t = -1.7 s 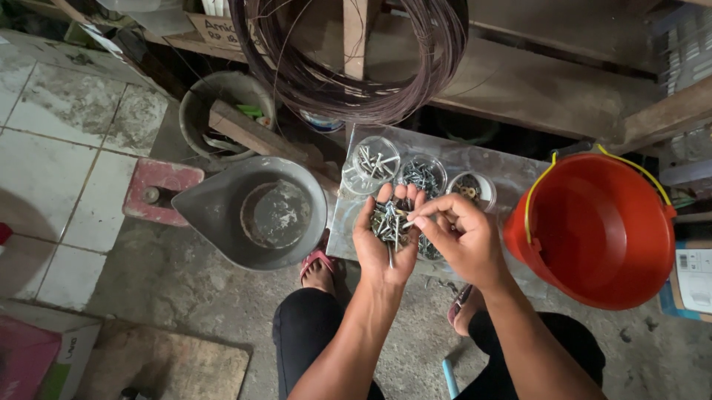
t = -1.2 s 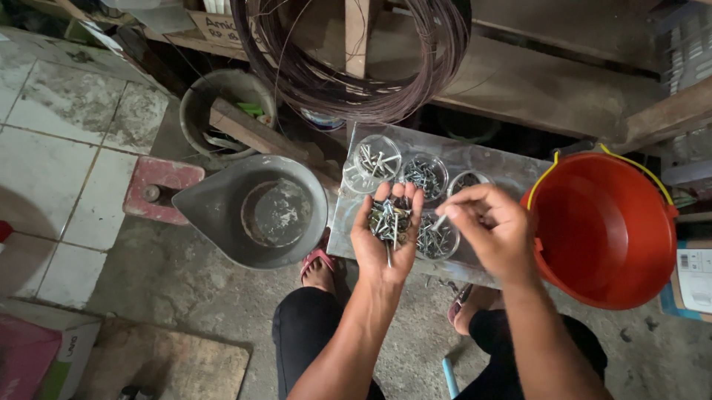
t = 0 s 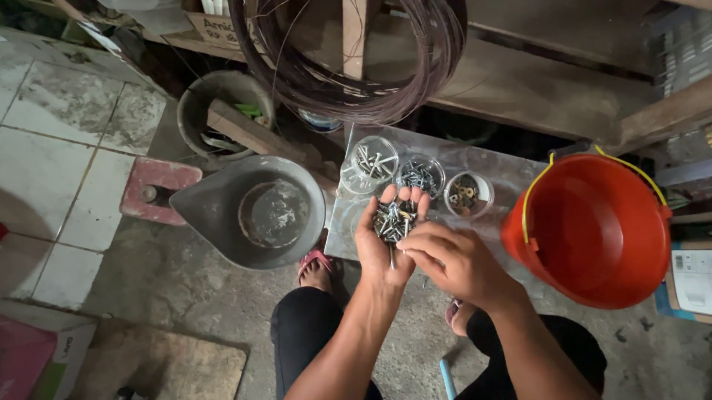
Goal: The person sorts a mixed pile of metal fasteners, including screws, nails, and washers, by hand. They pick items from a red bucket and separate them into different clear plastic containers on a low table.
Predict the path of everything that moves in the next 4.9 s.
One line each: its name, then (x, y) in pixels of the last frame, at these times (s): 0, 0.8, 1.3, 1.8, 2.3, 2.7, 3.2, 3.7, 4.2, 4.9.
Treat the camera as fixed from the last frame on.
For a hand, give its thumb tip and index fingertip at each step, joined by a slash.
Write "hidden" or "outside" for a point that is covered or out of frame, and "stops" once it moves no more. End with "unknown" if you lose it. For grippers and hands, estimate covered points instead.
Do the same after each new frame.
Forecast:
handful of mixed metal fasteners: (393, 220) (396, 221) (387, 221) (381, 220) (391, 223) (388, 222) (383, 220) stops
long silver nail: (392, 257) (392, 245) (449, 226) hidden hidden hidden hidden hidden hidden hidden
small silver screw: hidden hidden hidden hidden hidden (408, 238) (443, 215) (473, 196) (432, 178) hidden
left hand: (377, 197)/(395, 187) (380, 196)/(397, 186) (368, 194)/(384, 183) (362, 195)/(379, 185) (373, 197)/(391, 187) (371, 198)/(389, 187) (362, 196)/(380, 186) (356, 196)/(374, 185) (355, 198)/(373, 186) (368, 201)/(387, 190)
right hand: (405, 248)/(394, 247) (400, 270)/(388, 265) (462, 227)/(459, 220) (437, 240)/(437, 229) (405, 246)/(406, 241) (407, 244)/(407, 239) (478, 193)/(477, 189) (482, 208)/(473, 160) (437, 187)/(431, 165) (385, 247)/(374, 226)

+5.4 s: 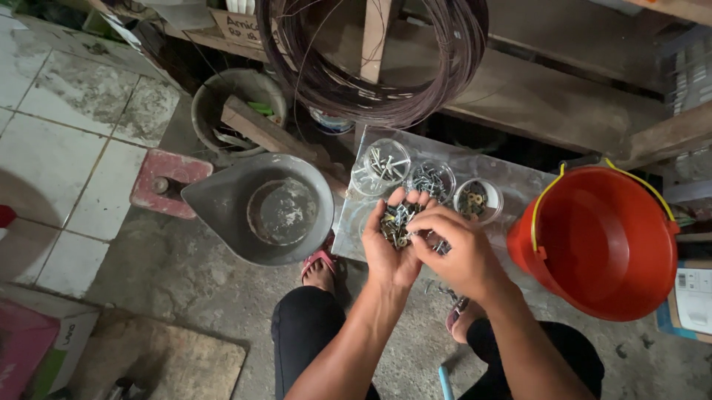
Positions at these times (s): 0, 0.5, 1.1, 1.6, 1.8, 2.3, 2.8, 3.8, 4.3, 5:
few short silver screws: (408, 234) (426, 222) (469, 188) hidden hidden hidden hidden hidden hidden hidden
left hand: (384, 199)/(404, 189) (382, 198)/(403, 187) (366, 193)/(385, 182) (368, 195)/(385, 183) (368, 195)/(387, 183) (377, 198)/(398, 184) stops
right hand: (413, 236)/(408, 230) (430, 226)/(424, 213) (479, 203)/(468, 168) (445, 187)/(435, 157) (448, 186)/(435, 158) (403, 233)/(396, 206) (408, 233)/(407, 222) (415, 233)/(416, 228) (422, 224)/(417, 219) (425, 231)/(424, 213)

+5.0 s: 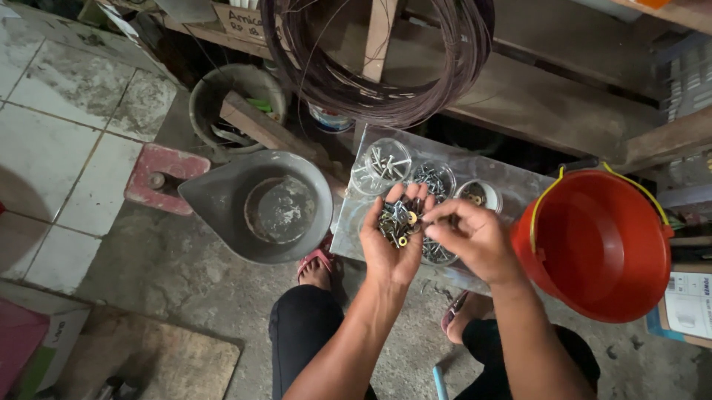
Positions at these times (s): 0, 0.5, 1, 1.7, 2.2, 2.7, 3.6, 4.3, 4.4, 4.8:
small bunch of silver screws: hidden hidden hidden hidden hidden hidden (445, 217) (431, 224) (431, 224) (475, 199)
left hand: (380, 198)/(400, 185) (380, 198)/(402, 185) (379, 198)/(400, 185) (381, 198)/(401, 186) (383, 200)/(403, 188) (382, 199)/(404, 188) (383, 200)/(404, 189) (382, 199)/(403, 187) (382, 199)/(403, 187) (367, 195)/(385, 184)
right hand: (426, 232)/(426, 214) (442, 221)/(440, 213) (420, 227)/(419, 213) (419, 235)/(419, 225) (420, 230)/(420, 222) (427, 225)/(417, 229) (447, 206)/(438, 222) (457, 196)/(411, 196) (456, 198)/(411, 196) (499, 181)/(466, 169)

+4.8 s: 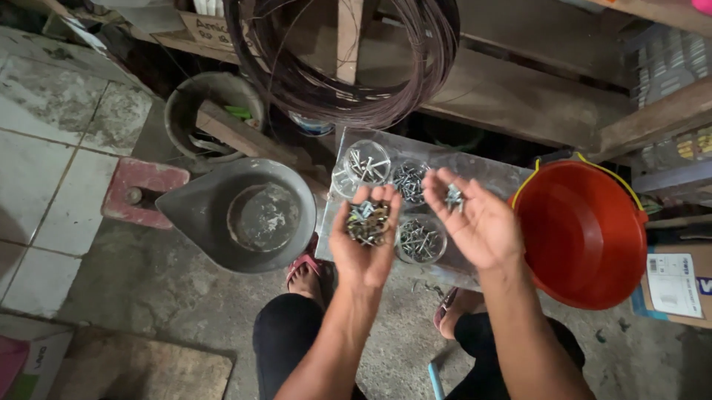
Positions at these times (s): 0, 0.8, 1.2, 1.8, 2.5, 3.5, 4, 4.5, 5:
handful of mixed metal fasteners: (368, 222) (339, 223) (337, 224) (342, 225) (376, 229) stops
small bunch of silver screws: (453, 198) (438, 183) (434, 177) hidden hidden hidden hidden hidden hidden
left hand: (346, 200)/(364, 188) (315, 199)/(334, 186) (314, 201)/(333, 189) (318, 200)/(338, 186) (361, 205)/(381, 189) stops
right hand: (475, 179)/(443, 169) (442, 193)/(429, 162) (436, 194)/(426, 159) (453, 175)/(444, 150) (398, 230)/(394, 212) (411, 220)/(400, 214) (390, 240)/(387, 226) (396, 236)/(393, 230) (404, 231)/(404, 227)

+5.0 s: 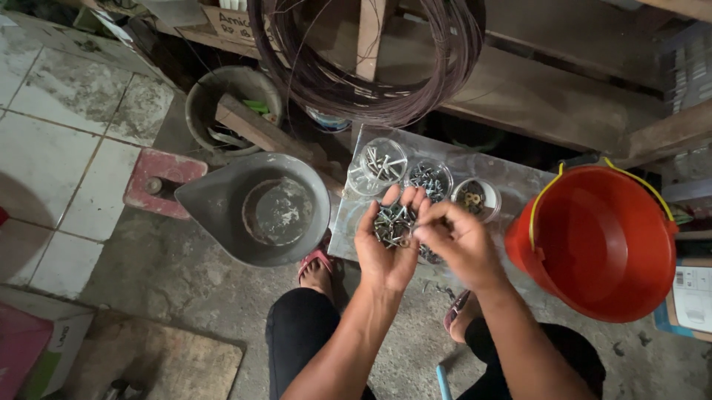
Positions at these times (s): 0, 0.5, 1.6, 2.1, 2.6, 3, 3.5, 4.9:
few brass washers: hidden (444, 232) hidden (450, 222) (450, 223) (451, 224) (451, 224) (477, 204)
left hand: (376, 202)/(397, 186) (372, 200)/(393, 184) (380, 205)/(402, 188) (380, 204)/(403, 188) (388, 206)/(412, 191) (389, 208)/(413, 194) (388, 205)/(412, 192) (370, 202)/(392, 185)
right hand: (420, 230)/(421, 226) (410, 238)/(415, 235) (410, 232)/(408, 224) (436, 226)/(437, 220) (405, 238)/(392, 231) (408, 240)/(401, 234) (432, 226)/(429, 219) (500, 187)/(493, 176)

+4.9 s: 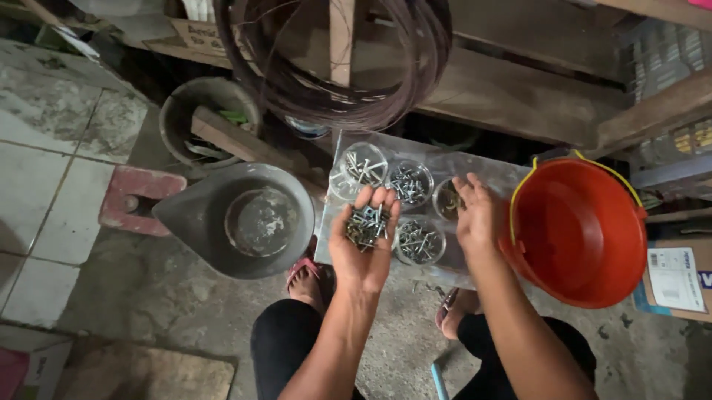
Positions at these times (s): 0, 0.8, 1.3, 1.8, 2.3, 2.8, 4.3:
handful of mixed metal fasteners: (367, 226) (385, 224) (388, 233) (392, 234) (391, 230) (392, 229) (395, 235)
left hand: (348, 206)/(369, 188) (369, 209)/(391, 191) (381, 216)/(402, 199) (379, 217)/(400, 197) (378, 218)/(399, 196) (380, 217)/(400, 200) (386, 217)/(410, 198)
right hand: (477, 182)/(470, 172) (383, 245)/(375, 238) (389, 234)/(380, 227) (402, 229)/(400, 224) (391, 245)/(385, 237) (387, 248)/(386, 237) (408, 242)/(408, 236)

